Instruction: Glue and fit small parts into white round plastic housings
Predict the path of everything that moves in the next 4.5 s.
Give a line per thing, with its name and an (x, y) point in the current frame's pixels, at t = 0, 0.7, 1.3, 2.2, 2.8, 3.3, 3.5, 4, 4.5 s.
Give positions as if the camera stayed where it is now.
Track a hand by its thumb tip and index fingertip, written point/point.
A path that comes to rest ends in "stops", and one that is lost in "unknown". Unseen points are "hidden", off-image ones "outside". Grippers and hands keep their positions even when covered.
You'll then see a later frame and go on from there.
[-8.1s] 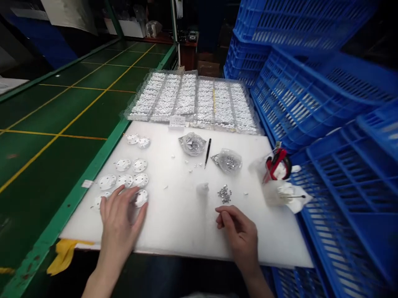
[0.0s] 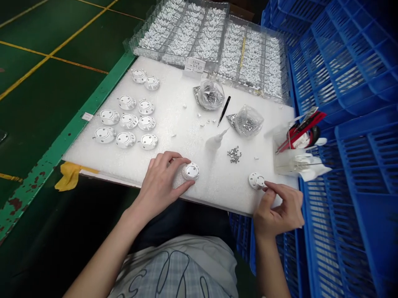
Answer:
white round plastic housing: (190, 171) (192, 167) (199, 162) (199, 170) stops
white round plastic housing: (256, 180) hidden hidden hidden (250, 175) stops
translucent glue bottle: (213, 144) (213, 144) (230, 147) (252, 154) (214, 146) stops
tiny silver part: hidden hidden hidden hidden hidden hidden (225, 155) (216, 166) (217, 166)
left hand: (192, 178)/(190, 163) (193, 173)/(189, 160) (201, 165)/(203, 159) (195, 169)/(200, 169) stops
right hand: (270, 188)/(263, 183) (218, 150)/(231, 135) (231, 137)/(230, 144) (257, 132)/(254, 165) (208, 148)/(211, 143) (230, 155)/(226, 154) (228, 157)/(225, 155) (223, 169)/(219, 170) (219, 167)/(217, 169)

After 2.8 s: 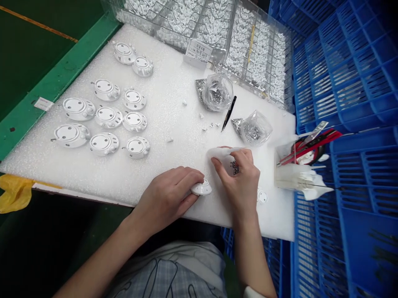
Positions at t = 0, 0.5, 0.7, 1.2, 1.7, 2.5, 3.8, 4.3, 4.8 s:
tiny silver part: hidden hidden (230, 168) (219, 181) (220, 181) (208, 195) (207, 195) (208, 195) (204, 189)
right hand: (212, 159)/(216, 154) (234, 167)/(230, 166) (234, 171)/(230, 168) (226, 185)/(222, 185) (223, 181)/(221, 185) (214, 198)/(207, 198) (209, 199)/(206, 198) (221, 189)/(218, 190) (225, 188)/(221, 190)

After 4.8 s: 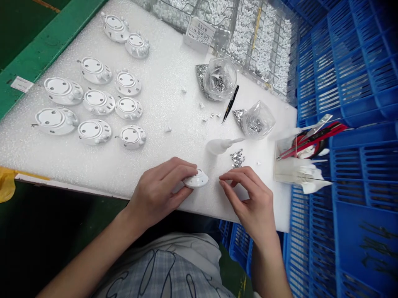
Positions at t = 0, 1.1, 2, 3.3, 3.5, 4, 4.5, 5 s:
white round plastic housing: (196, 179) (199, 183) (199, 182) (213, 192) (215, 193) (204, 175) stops
translucent glue bottle: (217, 147) (217, 147) (217, 147) (217, 147) (217, 147) (293, 148) (294, 189) (285, 190)
left hand: (194, 177)/(198, 177) (196, 179)/(202, 182) (194, 179)/(200, 180) (213, 209)/(227, 187) (219, 210)/(217, 183) (206, 170)/(208, 170) (211, 167)/(206, 171) (210, 167)/(207, 170)
right hand: (224, 181)/(221, 182) (214, 183)/(213, 186) (208, 187)/(210, 185) (218, 185)/(218, 183) (233, 177)/(229, 173) (306, 151)/(281, 154) (306, 175)/(272, 198) (279, 175)/(269, 201)

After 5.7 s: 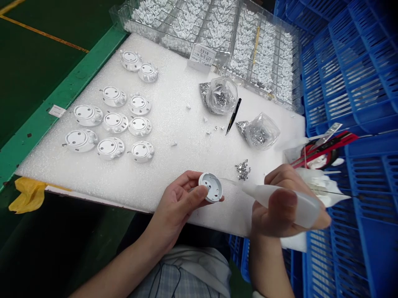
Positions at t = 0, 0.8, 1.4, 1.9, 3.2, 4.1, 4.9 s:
white round plastic housing: (210, 188) (209, 187) (211, 187) (209, 189) (210, 187) (221, 205) (216, 198)
translucent glue bottle: (287, 204) (226, 160) stops
thin metal rod: (339, 194) (339, 194) (338, 192) (335, 216) outside (336, 195) (336, 195)
left hand: (213, 183)/(211, 183) (210, 183)/(211, 184) (215, 184)/(213, 181) (216, 185)/(213, 184) (214, 182)/(212, 178) (227, 217)/(221, 192) (212, 197)/(220, 198)
right hand: (279, 189)/(271, 216) (217, 164)/(218, 154) (340, 188)/(343, 196) outside/(382, 229) outside (224, 193)/(222, 198) (228, 209)/(231, 198)

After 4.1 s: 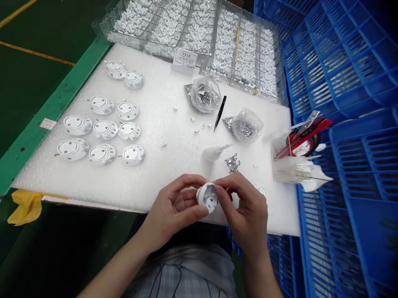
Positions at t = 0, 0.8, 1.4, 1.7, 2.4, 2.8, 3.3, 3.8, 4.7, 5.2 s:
white round plastic housing: (208, 197) (203, 192) (197, 191) (196, 189) (196, 188) (196, 189) (195, 189) (196, 189) (190, 193) (190, 192)
translucent glue bottle: (211, 156) (211, 156) (258, 161) (256, 166) (262, 186) (258, 186) (258, 186) (246, 152) (198, 160) (198, 160)
left hand: (212, 207)/(208, 186) (201, 192)/(207, 191) (191, 192)/(198, 191) (192, 190)/(198, 189) (192, 190)/(199, 188) (191, 189)/(199, 188) (192, 189)/(199, 189) (193, 190)/(197, 187) (186, 191)/(194, 191) (185, 189)/(193, 189)
right hand: (212, 186)/(209, 192) (217, 201)/(218, 190) (257, 164)/(251, 166) (271, 150)/(256, 172) (267, 172)/(265, 199) (260, 172)/(261, 198) (258, 172)/(260, 198) (250, 154)/(237, 154) (227, 123)/(224, 124) (206, 125)/(202, 130)

